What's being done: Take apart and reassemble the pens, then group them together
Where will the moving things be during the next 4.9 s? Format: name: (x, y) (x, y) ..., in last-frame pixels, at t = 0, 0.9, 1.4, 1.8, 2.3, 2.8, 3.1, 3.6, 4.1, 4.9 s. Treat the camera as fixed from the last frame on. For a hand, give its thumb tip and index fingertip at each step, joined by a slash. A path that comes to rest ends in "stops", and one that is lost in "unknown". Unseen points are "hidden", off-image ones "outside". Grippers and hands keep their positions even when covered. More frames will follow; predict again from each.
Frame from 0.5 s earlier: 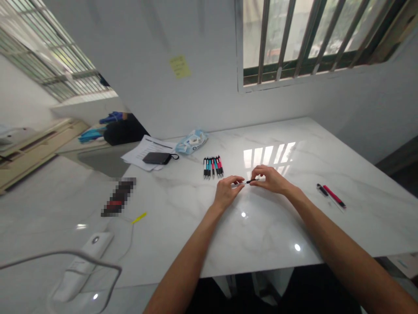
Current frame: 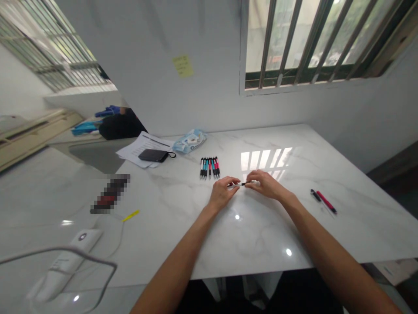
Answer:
white pen with black grip: (240, 185) (242, 183) (240, 175) (223, 167) stops
black pen grip section: (315, 195) (315, 195) (315, 195) (315, 195) (315, 195) (315, 195) (314, 192) (262, 190) (231, 187) (227, 187)
left hand: (240, 187)/(241, 184) (233, 172)/(237, 170) (205, 179)/(208, 175) (209, 181)/(214, 179) (216, 183)/(221, 182) (235, 190)/(241, 189) (231, 189)/(236, 188) (246, 195)/(246, 189) (239, 191)/(236, 185) (229, 189)/(230, 187)
right hand: (246, 186)/(247, 186) (242, 184)/(244, 186) (248, 180)/(245, 178) (227, 173)/(226, 168) (242, 183)/(238, 178) (324, 192)/(308, 178) (322, 197)/(306, 183) (265, 196)/(260, 185) (300, 187)/(297, 181) (237, 184)/(239, 178)

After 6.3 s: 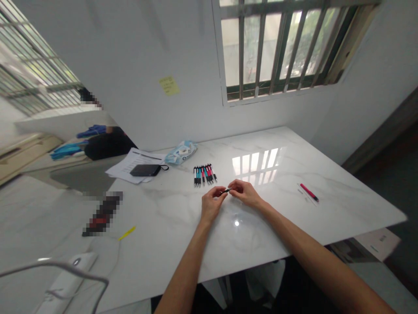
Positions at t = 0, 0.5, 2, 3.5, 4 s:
black pen grip section: (225, 192) (226, 187) (228, 200) (223, 196) (227, 191)
red pen barrel: (309, 193) (309, 193) (226, 188) (231, 191) (232, 188)
right hand: (230, 192)/(229, 189) (228, 189)/(230, 198) (225, 195)/(227, 191) (235, 186)/(235, 183) (235, 185)/(235, 182)

